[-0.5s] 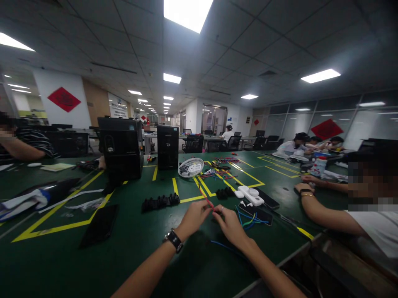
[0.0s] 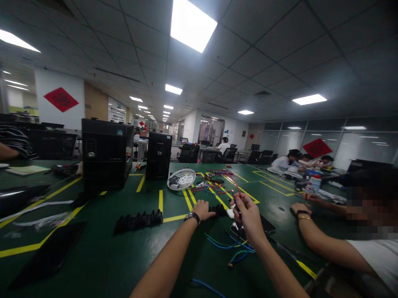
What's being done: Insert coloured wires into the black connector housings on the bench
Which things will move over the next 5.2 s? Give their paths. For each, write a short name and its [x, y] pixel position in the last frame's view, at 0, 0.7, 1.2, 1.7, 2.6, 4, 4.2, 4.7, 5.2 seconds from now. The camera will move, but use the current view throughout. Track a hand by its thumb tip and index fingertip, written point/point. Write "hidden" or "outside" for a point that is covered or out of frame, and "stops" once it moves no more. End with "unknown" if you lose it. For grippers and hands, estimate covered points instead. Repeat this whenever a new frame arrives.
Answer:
red wire: [239, 190] [180, 245] [202, 246] [164, 252] [165, 253] [171, 251] [189, 267] hidden hidden
black connector housing: [213, 210] [131, 239] [112, 245] [121, 243] [119, 246] [115, 241] [93, 241] [140, 255] [165, 214]
left hand: [216, 213]/[211, 206] [136, 243]/[134, 227] [120, 251]/[116, 233] [108, 238]/[118, 230] [106, 240]/[122, 229] [94, 234]/[108, 227] [86, 230]/[90, 225] [132, 232]/[145, 233] [132, 235]/[140, 229]
right hand: [237, 196]/[236, 196] [191, 244]/[189, 246] [164, 234]/[162, 235] [121, 239]/[132, 244] [121, 242]/[134, 246] [122, 254]/[123, 263] [144, 259]/[145, 270] [140, 273]/[139, 259] [168, 219]/[166, 218]

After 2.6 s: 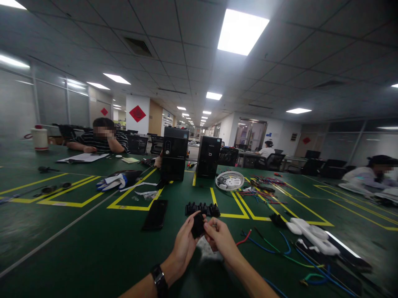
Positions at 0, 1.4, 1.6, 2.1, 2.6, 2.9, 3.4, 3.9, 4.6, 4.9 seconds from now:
red wire: [241, 243] [238, 242] [259, 263] hidden hidden hidden [107, 235] stops
long blue wire: [277, 252] [277, 252] [277, 252] [277, 252] [277, 252] [277, 252] [277, 252] [277, 252] [277, 237] [249, 234]
black connector housing: [198, 225] [193, 220] [180, 216] [212, 238] [224, 210] stops
black connector housing: [278, 219] [278, 219] [278, 219] [278, 219] [278, 219] [278, 219] [278, 219] [263, 210] [206, 224] [208, 224]
left hand: [194, 217]/[199, 212] [184, 210]/[189, 208] [179, 206]/[180, 203] [205, 217]/[212, 221] [208, 219]/[207, 217] [231, 258]/[234, 256] [234, 276]/[243, 278] [227, 239]/[229, 232] [204, 214]/[211, 216] [206, 218]/[212, 212]
right hand: [205, 221]/[210, 229] [203, 231]/[203, 239] [219, 241]/[219, 251] [218, 252]/[216, 240] [228, 215]/[227, 214] [222, 195]/[223, 204] [199, 201]/[204, 195] [249, 203]/[253, 199] [242, 236]/[241, 236] [221, 226]/[222, 227]

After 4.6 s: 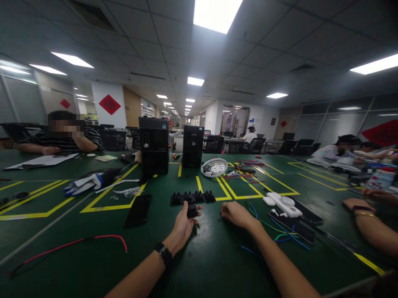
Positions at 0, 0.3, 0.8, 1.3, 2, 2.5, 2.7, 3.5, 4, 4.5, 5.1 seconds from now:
long blue wire: [254, 212] [229, 213] [227, 214] [229, 214] [222, 184] [103, 259] stops
blue wire: [252, 252] [252, 252] [252, 252] [252, 252] [252, 252] [252, 252] [252, 252] [252, 252] [252, 252] [224, 221] [195, 209]
black connector housing: [199, 197] [199, 197] [199, 197] [199, 197] [199, 197] [199, 197] [199, 197] [200, 198] [225, 194] stops
black connector housing: [177, 199] [177, 199] [177, 199] [177, 199] [177, 199] [177, 199] [177, 199] [180, 198] [207, 199] [192, 203] [186, 209]
black connector housing: [188, 197] [188, 197] [188, 197] [188, 197] [188, 197] [188, 197] [188, 197] [190, 198] [216, 195] stops
black connector housing: [210, 197] [210, 197] [210, 197] [210, 197] [210, 197] [210, 197] [210, 197] [210, 197] [234, 193] stops
black connector housing: [192, 211] [193, 211] [196, 214] [198, 210] [195, 217] [194, 224] [194, 226] [219, 195] [243, 192] stops
left hand: [188, 202]/[195, 203] [189, 205]/[195, 200] [193, 205]/[196, 201] [196, 208]/[201, 200] [188, 205]/[193, 206] unknown
right hand: [225, 216]/[224, 216] [204, 210]/[205, 212] [200, 210]/[204, 214] [202, 209]/[207, 214] [196, 186]/[197, 190] [162, 243]/[157, 210] [189, 241]/[179, 217] [220, 201]/[216, 186] [267, 252]/[259, 239] [223, 221]/[221, 227] [196, 210]/[194, 211]

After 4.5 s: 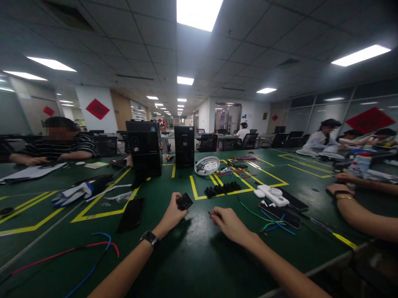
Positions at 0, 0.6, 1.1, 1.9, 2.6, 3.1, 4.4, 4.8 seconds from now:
blue wire: [215, 215] [188, 207] [187, 208] [182, 215] [183, 219] [78, 253] stops
black connector housing: [184, 202] [179, 208] [182, 209] [177, 207] [159, 203] [174, 213] [169, 204] [169, 204]
black connector housing: [210, 192] [210, 192] [210, 192] [210, 192] [210, 192] [210, 192] [203, 204] [185, 225]
left hand: [189, 210]/[183, 199] [187, 215]/[182, 200] [183, 215]/[183, 198] [178, 204]/[177, 197] [148, 198]/[159, 198] unknown
right hand: [214, 216]/[213, 221] [188, 208]/[186, 209] [187, 210]/[185, 209] [181, 217]/[178, 213] [182, 216]/[187, 226] [160, 216]/[152, 202] [200, 208]/[200, 203] [215, 224]/[207, 215]

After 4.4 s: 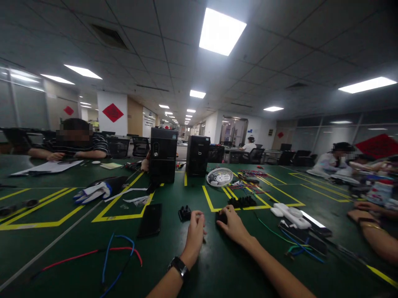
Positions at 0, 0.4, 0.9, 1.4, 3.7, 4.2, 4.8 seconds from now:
blue wire: [305, 250] [305, 250] [298, 242] [221, 223] [210, 224] [210, 199] [130, 241]
black connector housing: [222, 217] [206, 238] [202, 231] [198, 226] [194, 220] [202, 225] [201, 227]
left hand: [202, 213]/[202, 214] [204, 219]/[204, 216] [201, 215]/[201, 214] [192, 210]/[195, 214] [190, 207]/[194, 209] [192, 211]/[198, 212] [194, 211]/[201, 213]
right hand: [219, 221]/[219, 215] [241, 241]/[233, 229] [294, 238]/[293, 239] [227, 224]/[222, 223] [213, 227]/[210, 222] [205, 210]/[204, 204] [206, 232]/[202, 216]

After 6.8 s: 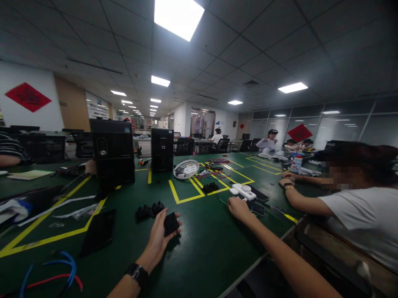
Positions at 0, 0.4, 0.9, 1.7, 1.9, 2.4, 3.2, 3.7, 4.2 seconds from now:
green wire: [227, 205] [193, 210] [184, 223] [181, 227] [180, 230] [176, 237] [184, 211] [173, 199] [71, 285]
black connector housing: [171, 223] [156, 223] [151, 225] [149, 225] [147, 223] [140, 222] [140, 226] [151, 233] [129, 235]
left hand: [166, 212]/[167, 209] [160, 211]/[161, 210] [155, 210]/[160, 212] [157, 210]/[160, 212] [163, 209]/[162, 209] [161, 209]/[161, 203] [151, 207]/[156, 208] [158, 209]/[165, 212] [158, 210]/[171, 210]
right hand: [230, 204]/[230, 205] [200, 211]/[196, 212] [187, 226]/[183, 224] [186, 232]/[181, 230] [185, 234]/[179, 232] [181, 241]/[175, 241] [185, 221]/[179, 219] [172, 206]/[169, 201] [152, 224]/[147, 209]

